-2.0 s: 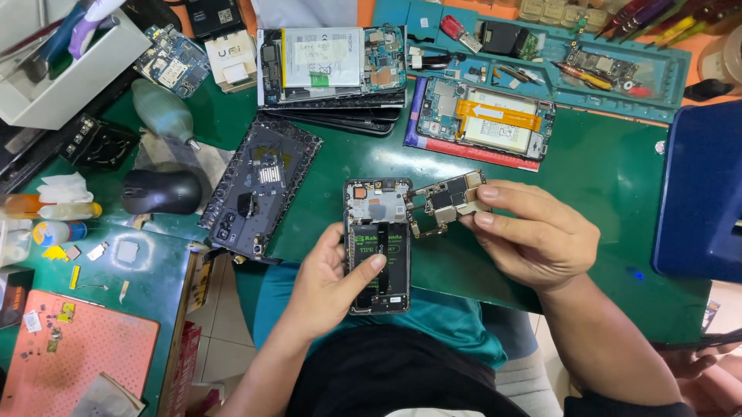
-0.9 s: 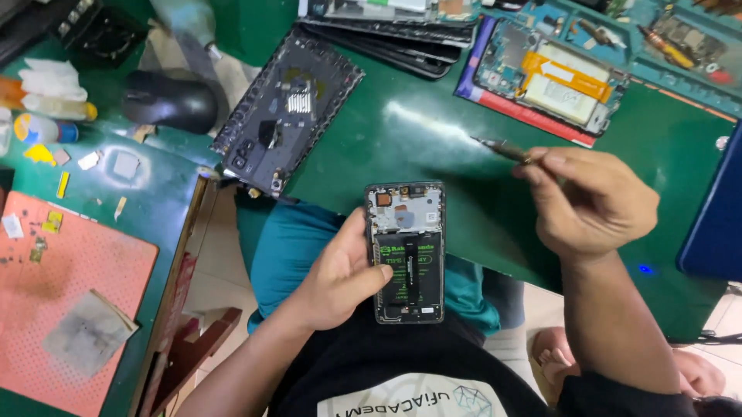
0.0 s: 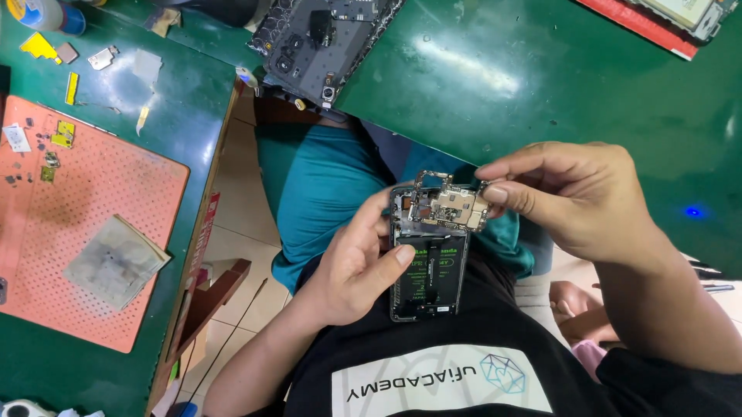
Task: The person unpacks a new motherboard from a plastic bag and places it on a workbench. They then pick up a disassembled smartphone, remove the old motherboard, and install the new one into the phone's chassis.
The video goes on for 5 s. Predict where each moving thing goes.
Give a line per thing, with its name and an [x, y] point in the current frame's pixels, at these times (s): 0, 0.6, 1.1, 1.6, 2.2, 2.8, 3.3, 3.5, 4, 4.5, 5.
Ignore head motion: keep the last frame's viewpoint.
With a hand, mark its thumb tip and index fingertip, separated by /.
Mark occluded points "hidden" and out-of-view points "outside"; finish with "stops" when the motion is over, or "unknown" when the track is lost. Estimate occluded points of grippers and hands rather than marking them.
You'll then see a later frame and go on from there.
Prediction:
open smartphone chassis with black battery: [428, 253] [424, 253] [429, 246] [432, 245] [435, 244] [445, 249] [445, 244] [440, 245] [445, 243] stops
phone motherboard: [450, 205] [429, 214] [430, 218] [434, 221] [438, 218] [454, 230] [454, 224] [449, 224] [454, 213] stops
left hand: [411, 246]/[417, 190] [383, 233]/[407, 186] [385, 221]/[413, 184] [390, 227]/[414, 201] [396, 222]/[422, 206] [424, 234]/[430, 234] [423, 222]/[430, 224] [429, 224]/[430, 226] [426, 213]/[436, 198] [440, 230]/[436, 182] [443, 215]/[432, 180]
right hand: [492, 202]/[485, 174] [468, 208]/[469, 196] [468, 220]/[465, 204] [471, 227]/[466, 207] [476, 221]/[473, 206] [462, 221]/[461, 196] [455, 212]/[453, 192] [457, 213]/[459, 192] [456, 205]/[458, 192] [463, 197]/[462, 188] [456, 194]/[460, 188]

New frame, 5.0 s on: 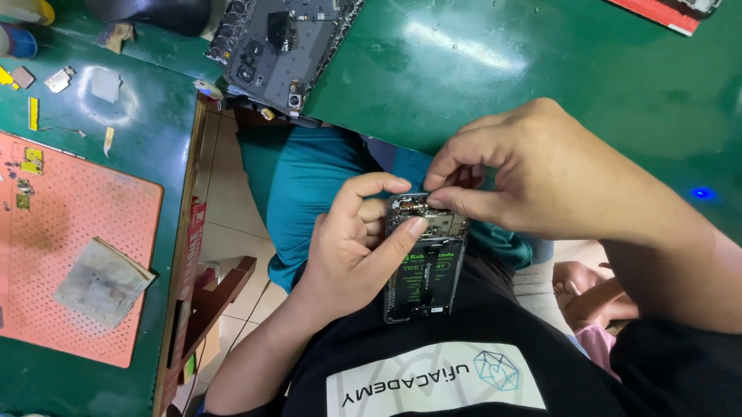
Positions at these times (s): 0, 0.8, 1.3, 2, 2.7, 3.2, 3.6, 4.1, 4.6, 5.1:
open smartphone chassis with black battery: [424, 256] [428, 254] [421, 248] [425, 253] [424, 253] [429, 253] [434, 247] [438, 247] [440, 243] [438, 254]
phone motherboard: [431, 221] [436, 221] [425, 211] [427, 218] [427, 220] [433, 218] [438, 213] [446, 213] [447, 210] [451, 220]
left hand: [419, 226]/[405, 189] [424, 224]/[411, 210] [403, 211]/[410, 180] [393, 212]/[414, 184] [395, 222]/[414, 182] [405, 205]/[423, 186] [408, 201]/[428, 179] [421, 209]/[439, 177] [421, 208]/[437, 166] [429, 223]/[444, 180]
right hand: [428, 205]/[432, 199] [441, 203]/[439, 196] [463, 196]/[449, 171] [456, 213]/[449, 194] [451, 219]/[442, 189] [447, 222]/[444, 201] [452, 216]/[446, 197] [464, 212]/[465, 174] [456, 221]/[453, 200] [457, 225]/[447, 207]

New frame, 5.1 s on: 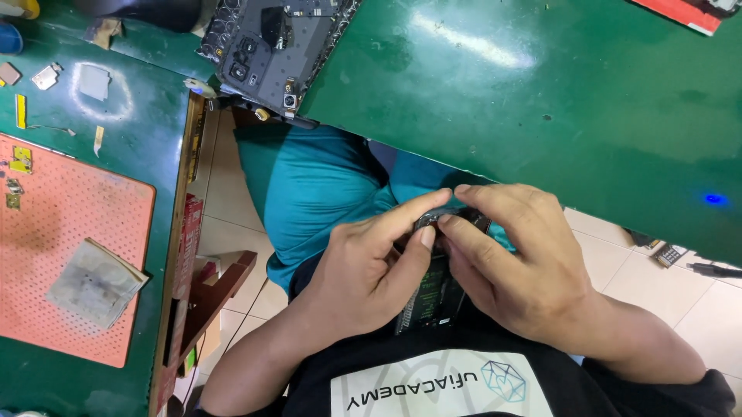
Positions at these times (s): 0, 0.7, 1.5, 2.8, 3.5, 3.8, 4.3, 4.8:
open smartphone chassis with black battery: [436, 269] [464, 266] [467, 265] [465, 267] [467, 266] [466, 264] [467, 263] [449, 260]
phone motherboard: [450, 233] [485, 234] [491, 236] [489, 240] [490, 241] [489, 238] [490, 239] [460, 226]
left hand: [427, 236]/[444, 190] [464, 228]/[487, 203] [473, 230]/[492, 195] [477, 229]/[466, 245] [476, 224]/[446, 251] [469, 220]/[440, 247] [473, 219]/[442, 247] [440, 212]/[460, 193]
right hand: [456, 239]/[446, 220] [485, 218]/[471, 203] [491, 219]/[478, 208] [489, 226]/[479, 216] [487, 215]/[490, 221] [489, 219]/[473, 208] [489, 217]/[483, 215] [486, 233]/[487, 207]

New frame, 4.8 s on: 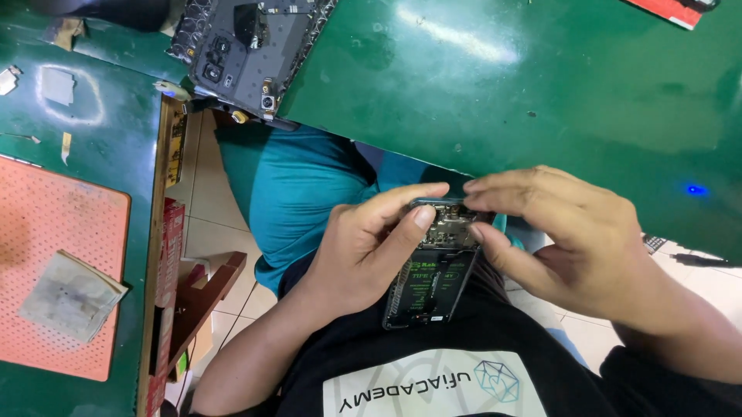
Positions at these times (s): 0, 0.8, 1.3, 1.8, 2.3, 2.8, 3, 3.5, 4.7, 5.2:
open smartphone chassis with black battery: [435, 262] [432, 262] [430, 264] [433, 272] [423, 265] [432, 265] [435, 272] [435, 289] [436, 273] [437, 269]
phone motherboard: [445, 227] [441, 224] [440, 225] [443, 238] [431, 228] [442, 229] [448, 240] [459, 256] [455, 273] [584, 208]
left hand: [424, 214]/[445, 193] [426, 234]/[435, 204] [427, 249]/[443, 199] [428, 235]/[448, 217] [430, 224]/[406, 229] [413, 218]/[438, 205] [414, 234]/[444, 196] [414, 277]/[435, 228] [413, 254]/[420, 190] [451, 262]/[455, 221]
right hand: [472, 233]/[472, 207] [486, 229]/[482, 222] [468, 232]/[469, 226] [458, 221]/[466, 210] [511, 213]/[502, 207] [455, 232]/[454, 193] [451, 230]/[450, 199] [452, 250]/[456, 227] [484, 265]/[482, 256] [611, 225]/[646, 189]

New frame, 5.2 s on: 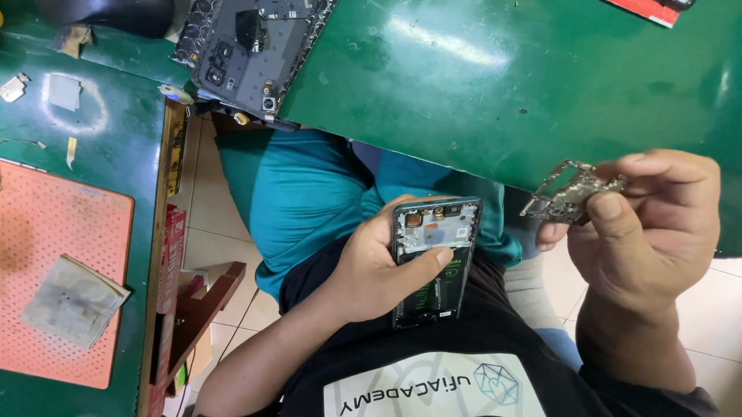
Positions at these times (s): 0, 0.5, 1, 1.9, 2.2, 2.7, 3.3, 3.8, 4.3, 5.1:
phone motherboard: [573, 195] [517, 245] [514, 260] [500, 281] [487, 271] [511, 210] [441, 234] [441, 235] [444, 231] [443, 225]
left hand: [446, 253]/[449, 213] [453, 284]/[457, 215] [428, 251]/[450, 214] [432, 262]/[458, 218] [431, 258]/[452, 221] [432, 257]/[453, 221] [430, 254]/[451, 216] [433, 255]/[452, 211] [438, 255]/[454, 210] [436, 250]/[450, 205]
right hand: [599, 209]/[630, 174] [532, 248]/[535, 223] [546, 276]/[544, 257] [503, 297]/[505, 305] [497, 297]/[503, 294] [526, 231]/[573, 197] [478, 233]/[484, 218] [476, 235]/[481, 222] [457, 248]/[467, 215] [461, 242]/[475, 217]

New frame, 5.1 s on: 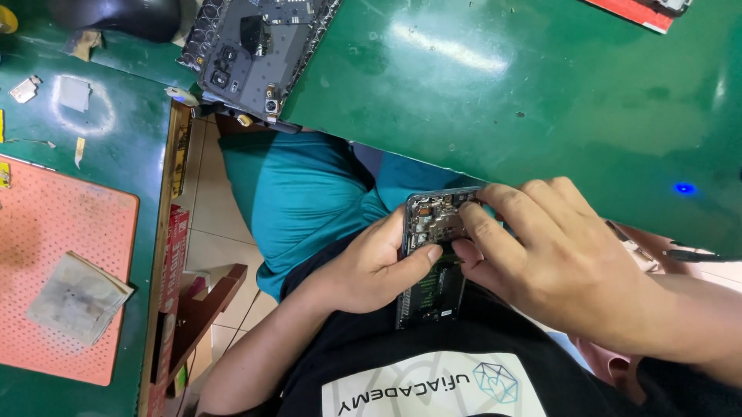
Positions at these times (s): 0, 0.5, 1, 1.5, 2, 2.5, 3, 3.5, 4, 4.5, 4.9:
open smartphone chassis with black battery: [438, 256] [435, 260] [436, 259] [435, 256] [435, 255] [435, 257] [435, 256] [421, 246] [413, 245] [413, 253] [408, 245]
phone motherboard: [444, 221] [440, 225] [442, 225] [441, 221] [440, 217] [439, 224] [438, 224] [411, 204] [395, 215] [399, 223] [390, 215]
left hand: [437, 246]/[451, 203] [432, 252]/[450, 209] [435, 251]/[453, 209] [433, 249]/[455, 201] [433, 247]/[453, 197] [430, 251]/[445, 212] [419, 231]/[422, 235] [411, 212]/[427, 146] [352, 237]/[411, 152] [353, 264]/[412, 163] [329, 258]/[408, 154]
right hand: [462, 238]/[475, 213] [455, 250]/[470, 219] [453, 253]/[466, 215] [466, 240]/[451, 218] [452, 248]/[445, 215] [463, 251]/[444, 219] [469, 214]/[456, 200] [470, 214]/[475, 158] [419, 318]/[410, 245] [414, 333]/[412, 254] [422, 323]/[407, 249]

